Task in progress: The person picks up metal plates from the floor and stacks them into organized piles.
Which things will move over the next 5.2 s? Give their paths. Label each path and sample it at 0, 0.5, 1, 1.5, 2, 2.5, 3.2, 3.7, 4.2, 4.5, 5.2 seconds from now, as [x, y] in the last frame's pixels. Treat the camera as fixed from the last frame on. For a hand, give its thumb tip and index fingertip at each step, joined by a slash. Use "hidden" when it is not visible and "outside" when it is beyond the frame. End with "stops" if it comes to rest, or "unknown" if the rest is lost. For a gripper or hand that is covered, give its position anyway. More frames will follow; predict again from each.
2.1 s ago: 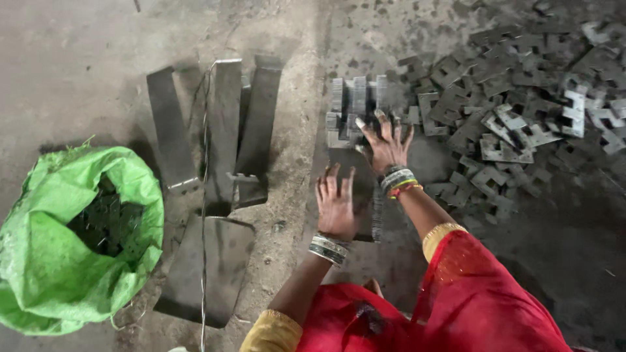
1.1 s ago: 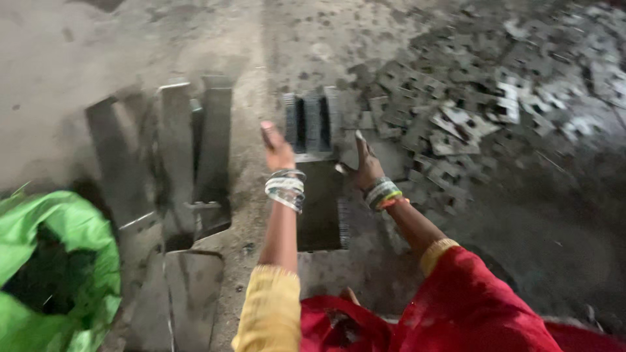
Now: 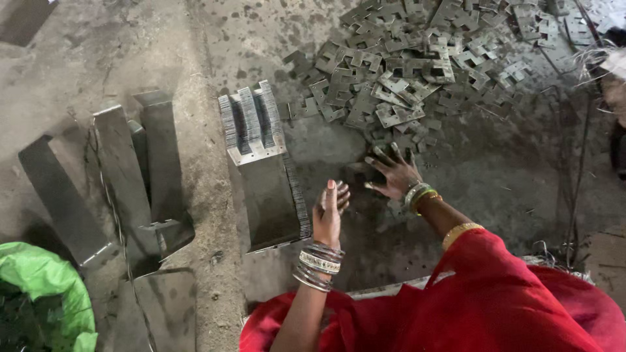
bunch of E-shaped metal plates: hidden hidden hidden [387, 193] [366, 199] [369, 204] [369, 202] [371, 204] [363, 196] stops
left hand: [330, 185]/[340, 184] [339, 181]/[349, 183] [357, 184]/[364, 190] [369, 203]/[359, 178] [355, 175]/[370, 179] [355, 176]/[375, 187] [360, 196]/[364, 178] [342, 174]/[357, 169] [340, 174]/[344, 166] [335, 168]/[358, 171] [342, 169]/[367, 180]
right hand: [368, 187]/[368, 157] [393, 214]/[396, 184] [442, 159]/[447, 149] [420, 184]/[424, 162] [423, 199]/[435, 187] [434, 182]/[454, 180] [443, 162]/[446, 158] [395, 184]/[383, 167] [405, 198]/[401, 182] [410, 196]/[400, 184] [421, 218]/[404, 211]

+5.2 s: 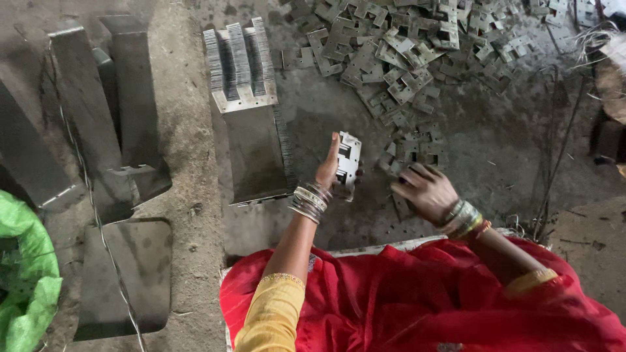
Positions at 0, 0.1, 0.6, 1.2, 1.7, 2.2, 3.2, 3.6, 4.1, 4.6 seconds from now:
bunch of E-shaped metal plates: [347, 165] [351, 166] [352, 170] [352, 169] [353, 168] [350, 174] [350, 163] [347, 166] [343, 171] [329, 175]
left hand: [333, 135]/[356, 149] [333, 133]/[358, 153] [334, 137]/[361, 148] [326, 136]/[361, 151] [327, 135]/[363, 152] [332, 142]/[358, 162] [311, 138]/[348, 138] [311, 145]/[314, 139] [310, 139]/[331, 142] [322, 154]/[330, 141]
right hand: [408, 193]/[393, 184] [411, 181]/[397, 174] [425, 149]/[420, 142] [395, 150]/[414, 136] [398, 186]/[415, 169] [400, 177]/[397, 154] [398, 150]/[409, 121] [406, 141]/[413, 135] [406, 150]/[415, 134] [391, 139]/[389, 121]

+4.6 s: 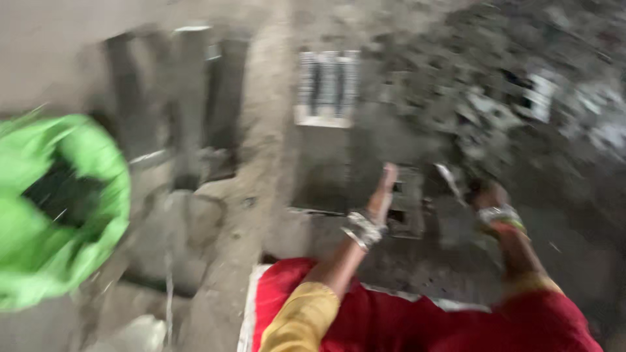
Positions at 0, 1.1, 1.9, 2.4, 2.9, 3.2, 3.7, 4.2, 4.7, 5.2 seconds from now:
bunch of E-shaped metal plates: [405, 201] [402, 173] [352, 179] [378, 133] [361, 131] [361, 131] [361, 131] [361, 131] hidden hidden
forked metal wire rod: outside outside outside outside outside outside outside outside outside [515, 123]
left hand: [398, 182]/[407, 174] [373, 169]/[384, 148] [301, 137]/[337, 137] [315, 166]/[311, 165] outside outside outside [510, 348]/[540, 318] [429, 249]/[430, 221] [427, 247]/[429, 223]
right hand: [468, 191]/[471, 173] [430, 151]/[408, 150] [354, 185]/[361, 156] [366, 145]/[367, 123] [516, 241]/[538, 225] [592, 295]/[618, 296] [609, 291]/outside outside outside [505, 148]/[516, 136]

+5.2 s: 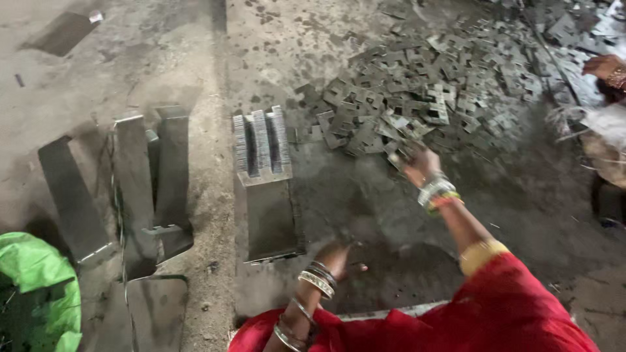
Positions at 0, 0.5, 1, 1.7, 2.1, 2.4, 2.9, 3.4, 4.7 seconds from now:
forked metal wire rod: [389, 140] [393, 159] [412, 174] [430, 180] [405, 167] [379, 148] [378, 161] [437, 189] [443, 176]
left hand: [364, 267]/[359, 244] [364, 261]/[353, 236] [367, 261]/[358, 237] [368, 261]/[359, 237] [368, 261]/[359, 235] [351, 262]/[349, 252] [361, 261]/[349, 251] [367, 263]/[359, 239] [370, 259]/[363, 238]
right hand: [398, 160]/[402, 148] [422, 184]/[422, 178] [465, 219]/[464, 205] [481, 228]/[483, 217] [445, 208]/[450, 199] [398, 187]/[406, 182] [404, 186]/[406, 174] [508, 225]/[504, 213] [451, 224]/[456, 211]

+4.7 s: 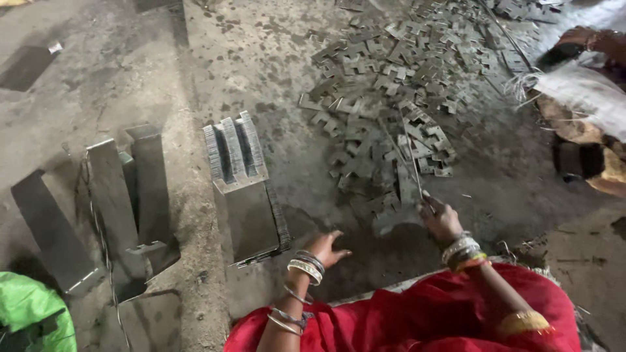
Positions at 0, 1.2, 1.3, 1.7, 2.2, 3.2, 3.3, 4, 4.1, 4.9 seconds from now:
forked metal wire rod: [410, 161] [471, 185] [471, 169] [425, 136] [462, 183] [533, 161] stops
left hand: [349, 253]/[340, 232] [352, 258]/[342, 235] [351, 258]/[342, 235] [348, 259]/[339, 237] [351, 257]/[342, 235] [380, 202]/[385, 205] [374, 204]/[377, 205] [379, 213]/[379, 211] [380, 213]/[379, 212] [369, 214]/[363, 198]
right hand: [420, 207]/[425, 194] [477, 245]/[491, 218] [475, 236]/[488, 210] [426, 179]/[431, 168] [452, 220]/[466, 202] [491, 187]/[504, 175] [454, 166]/[462, 163] [433, 188]/[445, 175] [431, 192]/[449, 177] [372, 221]/[379, 196]

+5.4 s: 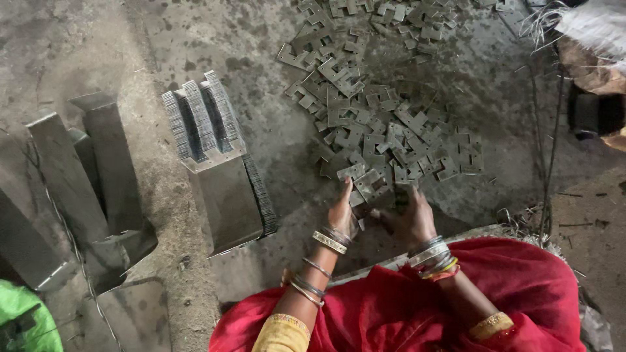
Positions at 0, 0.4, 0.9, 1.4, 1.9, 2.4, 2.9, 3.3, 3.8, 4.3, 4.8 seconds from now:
bunch of E-shaped metal plates: [366, 188] [358, 202] [355, 207] [348, 200] [349, 206] [349, 205] [348, 204] [352, 206] [349, 206] [351, 205] [356, 205]
left hand: [351, 194]/[345, 186] [343, 176]/[359, 181] [364, 198]/[355, 194] [338, 199]/[349, 183] [345, 202]/[345, 190] [338, 192]/[338, 177] [325, 187]/[330, 182] [327, 183]/[343, 184] [320, 193]/[332, 183] [321, 177]/[357, 180] [327, 181]/[353, 181]
right hand: [382, 212]/[398, 184] [400, 192]/[390, 182] [426, 135]/[427, 115] [418, 161]/[412, 144] [413, 170]/[405, 154] [436, 166]/[448, 150] [417, 160]/[437, 149] [413, 163]/[411, 145] [423, 146]/[413, 131] [407, 189]/[423, 174] [393, 170]/[393, 139]

